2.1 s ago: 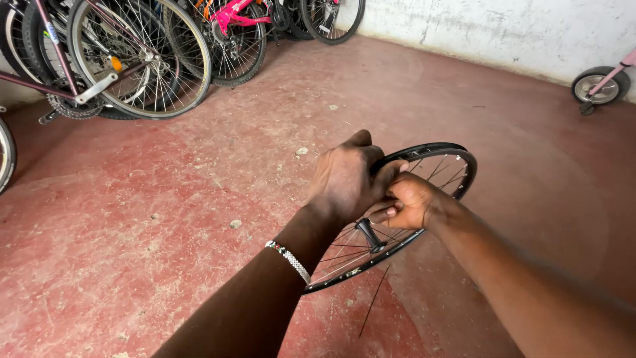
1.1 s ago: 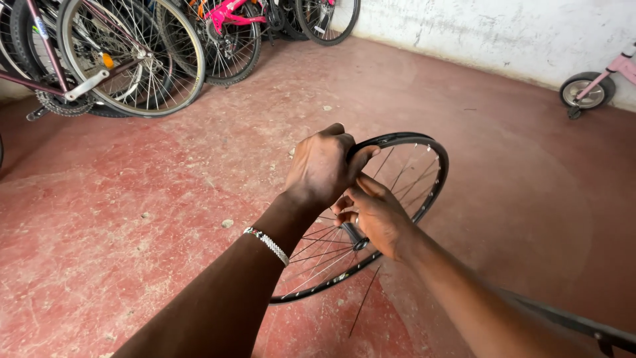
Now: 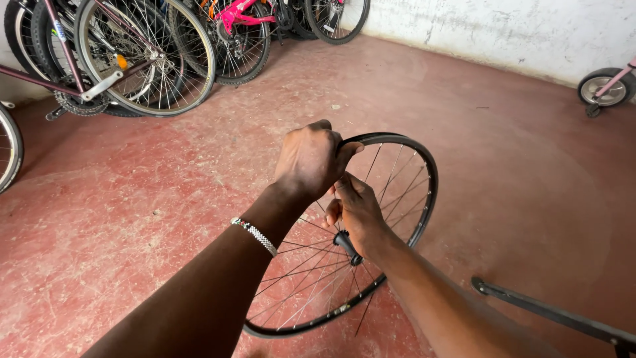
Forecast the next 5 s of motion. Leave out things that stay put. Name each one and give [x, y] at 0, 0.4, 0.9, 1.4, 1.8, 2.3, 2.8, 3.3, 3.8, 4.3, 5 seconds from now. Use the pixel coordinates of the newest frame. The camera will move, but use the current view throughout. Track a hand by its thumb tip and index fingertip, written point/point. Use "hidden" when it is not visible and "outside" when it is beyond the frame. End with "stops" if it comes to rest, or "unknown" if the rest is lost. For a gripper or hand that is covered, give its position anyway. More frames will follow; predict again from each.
black spoked bicycle wheel without tire: [347, 245] [345, 232] [351, 228] [350, 230] [346, 231] [348, 236] [347, 238] [349, 240] [352, 238] [350, 237] [343, 236]
left hand: [356, 150]/[332, 161] [357, 150]/[341, 153] [355, 163]/[355, 136] [343, 172]/[351, 145] [356, 174]/[353, 150] [355, 176]/[364, 149] [358, 174]/[360, 162] [358, 185]/[367, 164] [356, 192]/[366, 166] [360, 187]/[366, 159] [353, 174]/[356, 151]
right hand: [338, 171]/[330, 193] [342, 168]/[334, 185] [351, 164]/[346, 167] [357, 161]/[346, 169] [357, 158]/[348, 178] [360, 167]/[353, 179] [350, 169]/[338, 186] [361, 159]/[347, 173] [360, 154]/[345, 166] [360, 153]/[345, 161] [342, 166]/[328, 170]

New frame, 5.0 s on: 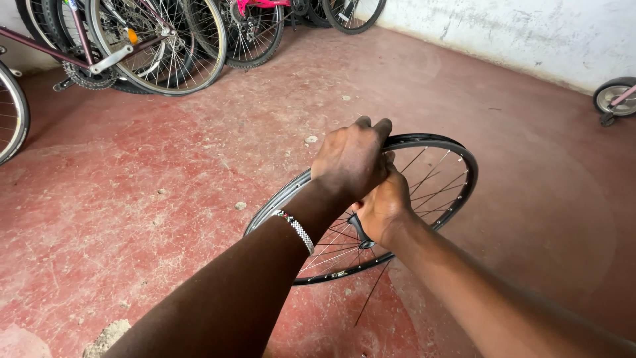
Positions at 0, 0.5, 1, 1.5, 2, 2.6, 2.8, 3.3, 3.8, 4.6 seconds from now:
black spoked bicycle wheel without tire: [359, 228] [358, 228] [363, 229] [365, 227] [369, 227] [370, 227] [370, 224] [370, 225] [365, 226] [346, 212]
left hand: [375, 165]/[380, 142] [373, 162]/[367, 153] [405, 159]/[380, 157] [396, 164]/[402, 148] [380, 171]/[386, 151] [387, 175]/[377, 153] [393, 167]/[376, 152] [393, 168]/[374, 153] [384, 163]/[372, 150] [376, 159]/[368, 147]
right hand: [363, 156]/[348, 159] [370, 164]/[356, 164] [366, 169]/[358, 167] [380, 171]/[385, 174] [379, 169]/[384, 171] [380, 171]/[384, 171] [381, 172]/[385, 172] [376, 174]/[380, 175] [374, 171]/[379, 175] [358, 155]/[362, 159]

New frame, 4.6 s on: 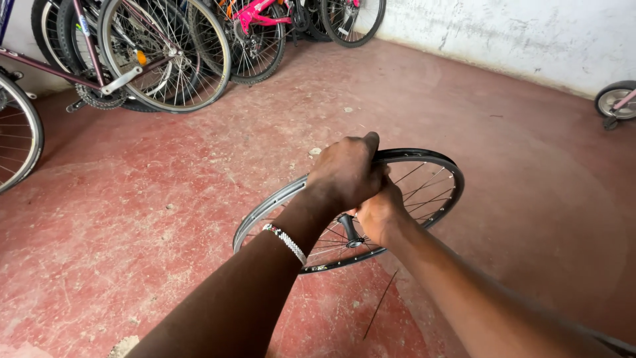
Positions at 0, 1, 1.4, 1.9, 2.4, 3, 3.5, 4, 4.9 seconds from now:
left hand: [378, 174]/[369, 162] [373, 195]/[392, 166] [370, 185]/[392, 170] [375, 191]/[375, 166] [378, 179]/[370, 154] [377, 165]/[368, 133] [381, 181]/[386, 159] [382, 190]/[387, 163] [380, 169]/[371, 150]
right hand: [360, 170]/[364, 174] [381, 172]/[387, 177] [380, 173]/[386, 180] [378, 165]/[384, 173] [370, 170]/[375, 178] [360, 166]/[365, 176] [384, 155]/[391, 165] [391, 155]/[398, 167] [366, 176]/[361, 176]

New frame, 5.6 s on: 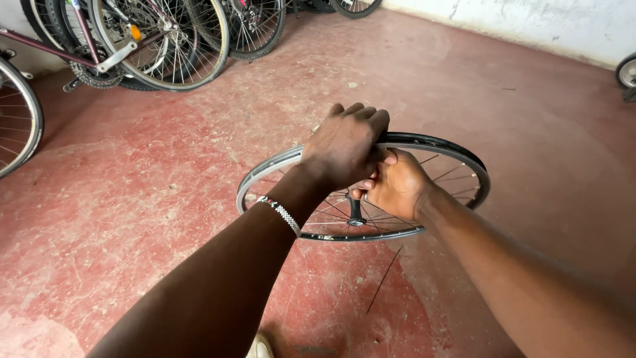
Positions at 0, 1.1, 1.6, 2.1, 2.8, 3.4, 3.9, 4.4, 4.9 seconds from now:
left hand: [370, 165]/[378, 133] [381, 161]/[387, 137] [371, 158]/[376, 129] [377, 139]/[377, 118] [379, 165]/[388, 146] [377, 140]/[357, 137] [387, 152]/[380, 133] [378, 156]/[382, 136] [375, 143]/[368, 127]
right hand: [382, 165]/[393, 168] [384, 144]/[389, 149] [382, 137]/[384, 143] [382, 126]/[371, 135] [409, 125]/[399, 132] [392, 144]/[385, 151] [386, 144]/[384, 150] [388, 145]/[388, 150] [376, 161]/[380, 164]

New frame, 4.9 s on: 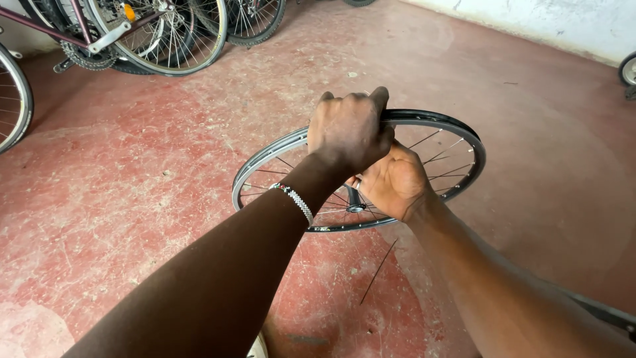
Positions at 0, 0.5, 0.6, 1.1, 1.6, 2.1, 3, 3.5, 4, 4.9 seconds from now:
left hand: [381, 131]/[374, 115] [388, 146]/[396, 120] [384, 148]/[397, 126] [380, 146]/[372, 129] [399, 142]/[396, 112] [385, 146]/[389, 116] [392, 145]/[394, 129] [401, 145]/[396, 124] [394, 147]/[397, 133] [387, 145]/[393, 129]
right hand: [380, 150]/[384, 153] [381, 149]/[387, 151] [384, 151]/[392, 153] [384, 141]/[392, 150] [384, 134]/[385, 141] [394, 130]/[387, 135] [387, 134]/[385, 141] [379, 137]/[387, 149] [388, 145]/[397, 153] [399, 130]/[378, 138]

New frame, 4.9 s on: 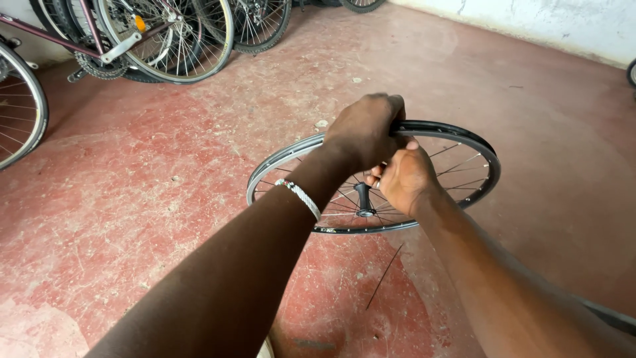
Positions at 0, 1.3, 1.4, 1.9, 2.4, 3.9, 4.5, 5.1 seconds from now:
small metal spoke wrench: hidden hidden hidden hidden [424, 181] [413, 165] [414, 162] [418, 163]
left hand: [390, 144]/[397, 129] [397, 134]/[393, 116] [396, 137]/[397, 118] [395, 142]/[402, 126] [409, 143]/[412, 130] [408, 125]/[405, 120] [413, 124]/[411, 119] [414, 123]/[411, 117]
right hand: [403, 129]/[381, 138] [416, 137]/[403, 141] [412, 137]/[401, 141] [420, 143]/[416, 140] [399, 148]/[402, 143] [399, 135]/[399, 130] [403, 134]/[404, 129] [404, 135]/[407, 126]

